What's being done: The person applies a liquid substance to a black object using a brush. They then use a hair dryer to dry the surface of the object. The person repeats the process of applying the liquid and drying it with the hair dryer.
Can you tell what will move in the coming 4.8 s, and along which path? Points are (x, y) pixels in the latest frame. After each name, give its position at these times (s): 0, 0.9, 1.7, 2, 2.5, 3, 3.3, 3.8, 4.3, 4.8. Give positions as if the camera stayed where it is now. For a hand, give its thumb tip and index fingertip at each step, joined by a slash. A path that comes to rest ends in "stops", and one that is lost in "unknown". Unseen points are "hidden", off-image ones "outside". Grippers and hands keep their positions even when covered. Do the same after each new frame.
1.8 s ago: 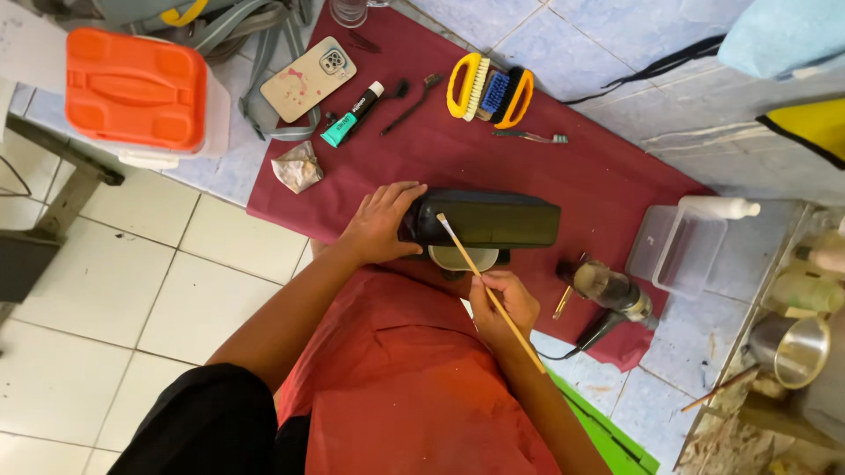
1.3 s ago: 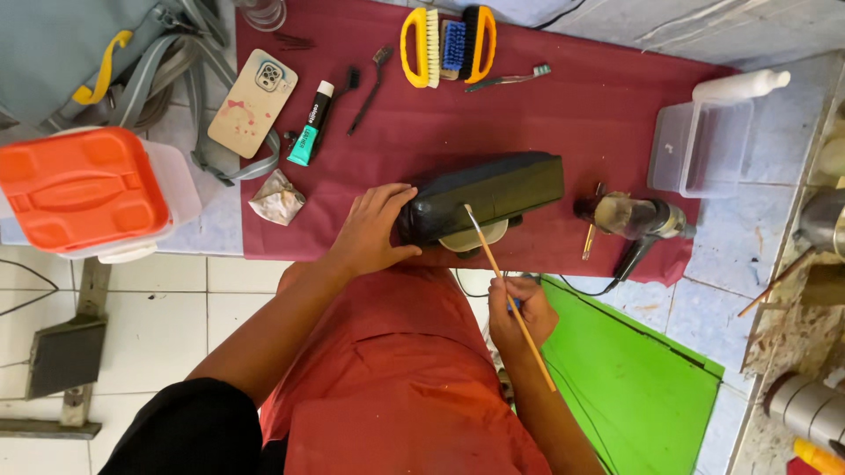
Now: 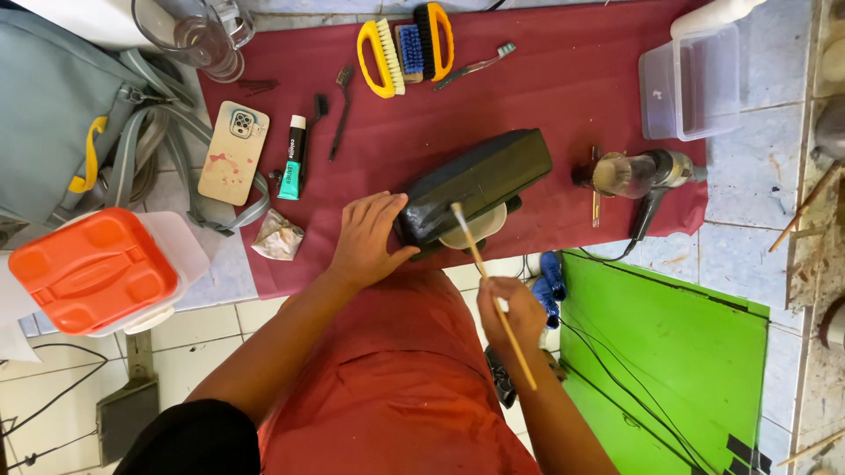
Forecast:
long wooden paintbrush: (495, 297) (482, 293) (462, 313) (459, 308) (464, 311) (472, 311) (479, 319) (492, 290) (478, 316) (474, 318)
right hand: (486, 281)/(490, 290) (470, 281)/(475, 289) (447, 294)/(453, 303) (446, 291)/(450, 300) (448, 295)/(455, 303) (457, 294)/(464, 301) (465, 300)/(472, 306) (483, 274)/(488, 283) (461, 300)/(469, 309) (458, 301)/(465, 308)

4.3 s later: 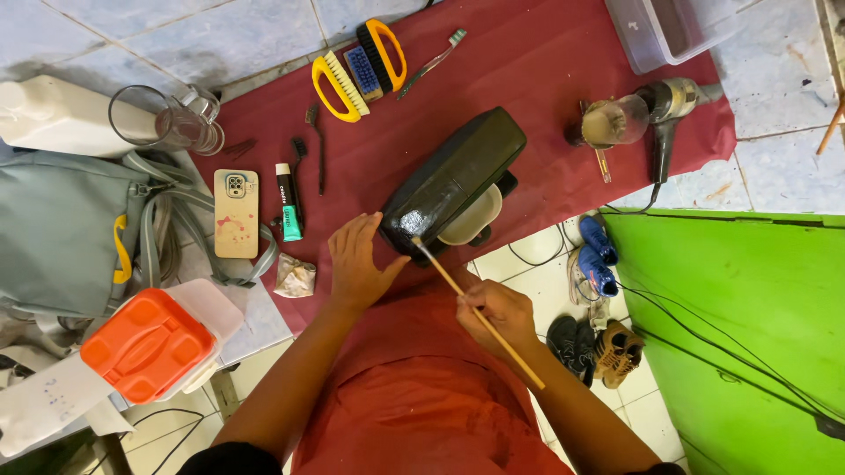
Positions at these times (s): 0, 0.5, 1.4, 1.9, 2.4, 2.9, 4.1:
long wooden paintbrush: (478, 311) (477, 314) (498, 282) (482, 300) (516, 259) (505, 273) (536, 247)
right hand: (458, 300)/(467, 307) (457, 301)/(465, 307) (487, 272)/(491, 279) (468, 291)/(475, 301) (505, 248)/(510, 256) (484, 265)/(494, 270) (523, 240)/(530, 246)

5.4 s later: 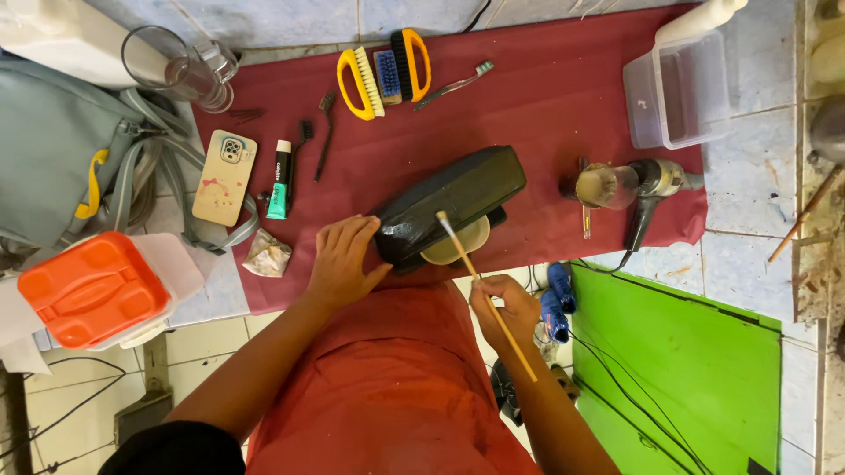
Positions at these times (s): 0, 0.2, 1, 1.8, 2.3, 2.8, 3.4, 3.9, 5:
long wooden paintbrush: (487, 296) (456, 323) (426, 320) (424, 322) (455, 322) (516, 295) (562, 278) (495, 274) (667, 243)
left hand: (390, 265)/(378, 219) (390, 267)/(380, 220) (391, 266)/(376, 217) (391, 266)/(372, 214) (390, 264)/(370, 211) (398, 270)/(372, 222) (406, 269)/(373, 222) (383, 327)/(339, 306) (369, 343)/(336, 338)
right hand: (478, 282)/(482, 289) (442, 308)/(448, 315) (413, 307)/(420, 315) (411, 304)/(415, 313) (438, 305)/(443, 313) (502, 283)/(507, 286) (550, 276)/(556, 271) (481, 278)/(488, 273) (669, 238)/(673, 242)

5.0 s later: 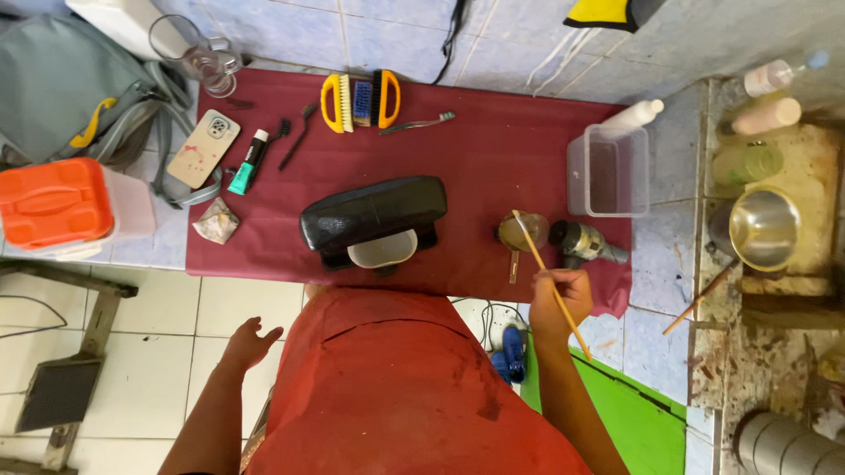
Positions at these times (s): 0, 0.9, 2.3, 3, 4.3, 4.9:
long wooden paintbrush: (552, 284) (544, 264) stops
gray and black hair dryer: (584, 241) (584, 241) (449, 305) (356, 263) (327, 255) (331, 267)
left hand: (284, 329)/(259, 320) (274, 322)/(248, 308) (184, 429)/(182, 433) (172, 356)/(140, 353) (90, 383)/(72, 370) (80, 368)/(74, 376)
right hand: (547, 275)/(548, 278) (546, 287)/(569, 286) (425, 347)/(428, 356) (340, 314)/(344, 324) (317, 312)/(324, 322) (313, 317)/(320, 330)

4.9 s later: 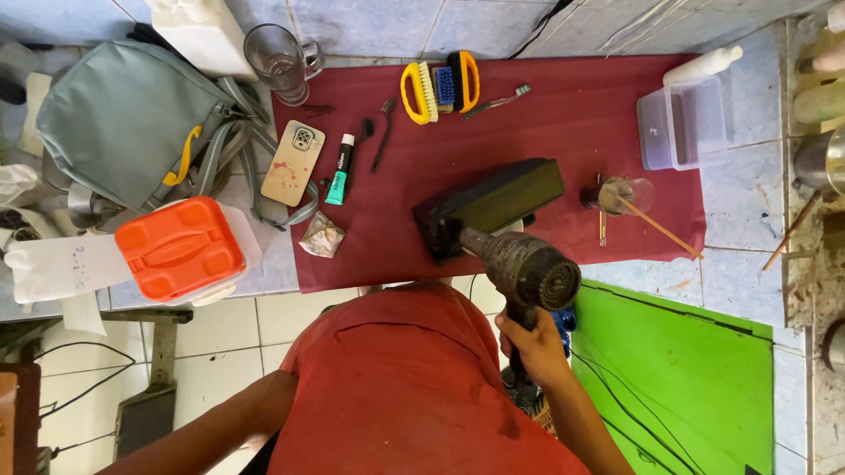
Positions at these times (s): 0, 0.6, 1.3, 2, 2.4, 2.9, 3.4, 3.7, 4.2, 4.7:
gray and black hair dryer: (527, 268) (538, 254) (537, 254) (571, 234) (556, 250) (596, 238) (616, 228) (590, 239) (566, 240) (539, 231)
left hand: (303, 409)/(301, 417) (320, 396)/(316, 406) (324, 393)/(317, 398) (380, 403)/(370, 403) (396, 419)/(387, 410) (407, 418)/(409, 386) (464, 260)/(427, 211) (458, 252)/(423, 215) (446, 250)/(419, 227) (411, 252)/(414, 236)
right hand: (498, 317)/(506, 327) (506, 305)/(514, 311) (510, 303)/(522, 327) (544, 284)/(557, 301) (548, 295)/(558, 299) (573, 285)/(584, 298) (590, 275)/(595, 277) (580, 279)/(581, 279) (560, 282)/(567, 287) (542, 277)/(563, 291)

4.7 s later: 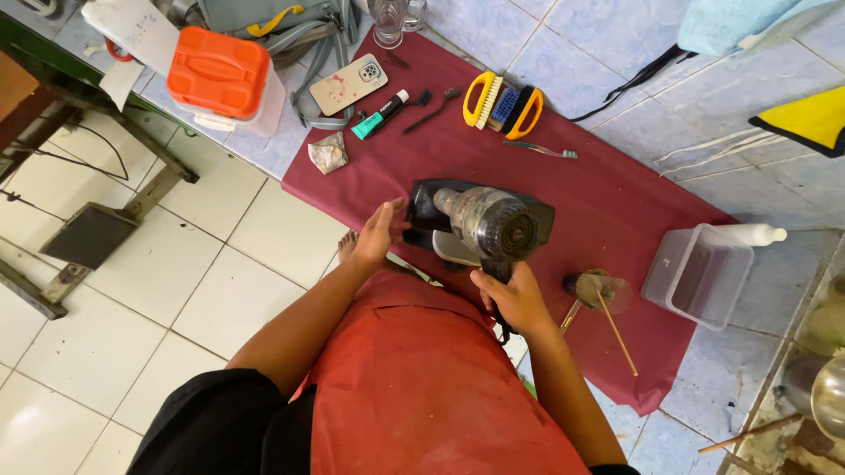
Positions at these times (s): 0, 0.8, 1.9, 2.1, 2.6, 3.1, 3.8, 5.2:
gray and black hair dryer: (491, 220) (560, 274) (542, 280) (539, 280) (558, 287) (476, 283) (483, 291) (527, 288)
left hand: (387, 203)/(401, 198) (401, 192)/(407, 187) (410, 223)/(406, 191) (419, 234)/(421, 181) (409, 232)/(430, 191) (409, 225)/(428, 190) (409, 225)/(426, 186) (411, 221)/(415, 185)
right hand: (472, 273)/(482, 299) (522, 309)/(520, 324) (503, 311)/(503, 320) (496, 310)/(495, 323) (505, 301)/(497, 318) (434, 313)/(444, 306) (441, 314)/(441, 323) (500, 319)/(502, 323)

